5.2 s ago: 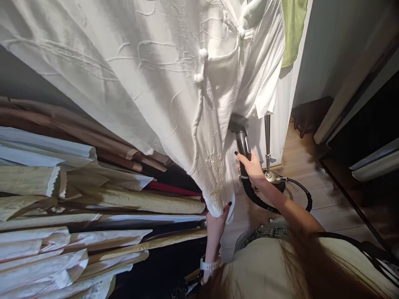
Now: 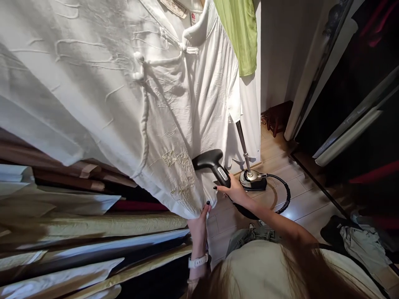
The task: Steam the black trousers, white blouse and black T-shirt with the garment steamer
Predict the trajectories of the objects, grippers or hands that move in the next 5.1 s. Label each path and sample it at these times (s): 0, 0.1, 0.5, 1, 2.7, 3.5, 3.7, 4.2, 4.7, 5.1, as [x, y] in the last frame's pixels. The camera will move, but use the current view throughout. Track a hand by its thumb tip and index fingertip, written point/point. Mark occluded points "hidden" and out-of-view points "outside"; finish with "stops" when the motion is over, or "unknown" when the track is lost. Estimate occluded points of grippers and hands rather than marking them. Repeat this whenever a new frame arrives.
white blouse on wooden hanger: hidden [166, 98] [195, 102] [209, 92] hidden [187, 104] stops
black garment steamer head: [212, 163] [218, 167] [267, 167] [263, 166] [217, 168] [220, 170] [219, 171] [219, 176] stops
right hand: [216, 186]/[223, 181] [221, 190]/[228, 184] [262, 186]/[268, 187] [260, 187]/[265, 185] [227, 184]/[229, 179] [228, 187]/[230, 182] [227, 189]/[230, 183] [227, 192]/[230, 186] stops

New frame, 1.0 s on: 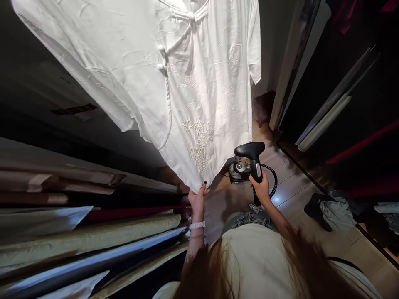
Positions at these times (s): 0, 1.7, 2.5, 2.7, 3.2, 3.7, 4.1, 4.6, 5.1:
white blouse on wooden hanger: [187, 79] hidden [162, 92] [162, 94] [162, 97] [164, 96] [164, 94] [164, 95] [169, 94]
black garment steamer head: [252, 155] [205, 162] [208, 163] [207, 165] [208, 170] [205, 168] [206, 169] [210, 176] [212, 169]
right hand: [250, 176]/[255, 173] [217, 177]/[219, 171] [218, 179]/[220, 174] [218, 181]/[220, 176] [217, 185]/[220, 179] [217, 186]/[219, 180] [218, 187]/[220, 181] [220, 190]/[222, 184] [222, 188]/[224, 182]

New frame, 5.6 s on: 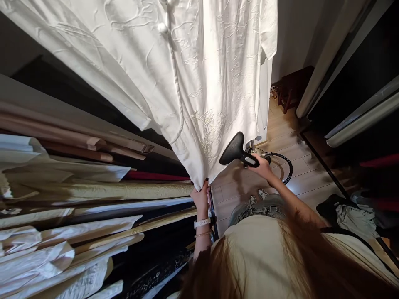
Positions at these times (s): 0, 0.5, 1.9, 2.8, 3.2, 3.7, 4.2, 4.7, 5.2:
white blouse on wooden hanger: [190, 66] [196, 70] [155, 72] [152, 68] [162, 67] [216, 47] [216, 47] [230, 52] [248, 58]
black garment steamer head: [236, 150] [223, 158] [202, 154] [216, 140] [240, 138] [306, 161] [367, 160] [351, 141] [377, 140]
left hand: [209, 181]/[207, 183] [210, 185]/[209, 188] [190, 206]/[191, 206] [184, 204]/[183, 202] [183, 186]/[183, 190] [226, 154]/[227, 156] [293, 122]/[289, 121] [268, 152]/[270, 152] [296, 161]/[293, 161]
right hand: [247, 167]/[248, 158] [248, 159]/[243, 153] [226, 158]/[222, 151] [236, 148]/[234, 143] [255, 153]/[256, 147] [296, 177]/[303, 177] [343, 170]/[347, 171] [340, 159]/[344, 160] [364, 172]/[374, 167]

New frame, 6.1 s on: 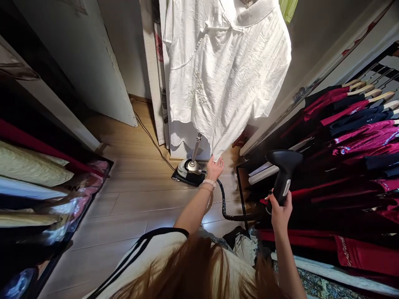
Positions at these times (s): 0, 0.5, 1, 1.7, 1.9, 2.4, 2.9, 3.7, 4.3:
white blouse on wooden hanger: [221, 71] [222, 72] [236, 76] [240, 78] [242, 77] [242, 78] [243, 79] [240, 80] [248, 78]
black garment steamer head: [285, 166] [273, 169] [271, 168] [238, 154] [243, 143] [256, 118] [249, 147] [245, 150] [243, 139]
left hand: [214, 156]/[216, 155] [224, 158]/[225, 157] [238, 163]/[238, 163] [242, 171]/[240, 171] [243, 172]/[240, 172] [239, 174]/[237, 173] [243, 173]/[240, 173] [246, 174]/[243, 174] [249, 173]/[246, 173]
right hand: [271, 193]/[277, 189] [261, 194]/[267, 190] [258, 194]/[266, 191] [251, 177]/[252, 164] [256, 167]/[257, 154] [266, 145]/[271, 130] [262, 169]/[262, 156] [258, 171]/[258, 158] [255, 153]/[255, 148]

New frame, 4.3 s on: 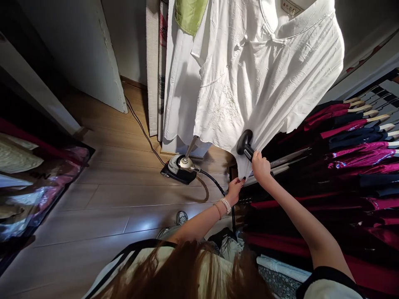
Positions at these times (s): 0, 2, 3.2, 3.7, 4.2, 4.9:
white blouse on wooden hanger: [259, 81] [236, 73] hidden [231, 77] [233, 73] [263, 103]
black garment steamer head: [246, 144] [244, 139] [250, 127] [254, 134] [283, 169] [270, 158]
left hand: [248, 179]/[244, 178] [232, 160]/[230, 158] unknown
right hand: [257, 159]/[257, 154] [258, 163]/[260, 152] [264, 140]/[262, 137] [254, 164]/[260, 155] [270, 178]/[269, 179] [261, 169]/[260, 170]

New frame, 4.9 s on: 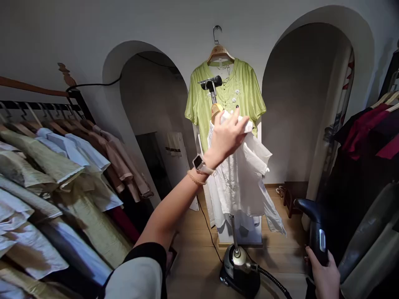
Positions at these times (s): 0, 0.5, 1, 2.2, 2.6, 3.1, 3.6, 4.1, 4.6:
white blouse on wooden hanger: [240, 170] [178, 184] [220, 177] [234, 160] [230, 161] [205, 153] [197, 153] [201, 156] [198, 157]
black garment steamer head: [314, 220] [295, 207] [308, 214] [232, 217] [222, 212] [195, 181] [165, 154] [155, 153] [154, 153]
left hand: [249, 128]/[247, 119] [135, 68]/[142, 63] [174, 157]/[173, 154] [173, 169]/[178, 170] [172, 163]/[177, 162] [133, 166]/[138, 162] [108, 166]/[112, 168] [103, 169]/[109, 170] [103, 170]/[106, 171]
right hand: [305, 246]/[314, 248] [287, 232]/[291, 234] [302, 239]/[309, 241] [210, 238]/[228, 239] [202, 237]/[217, 236] [187, 209]/[199, 198] [174, 181]/[179, 167] [166, 177]/[172, 166] [163, 178]/[170, 166]

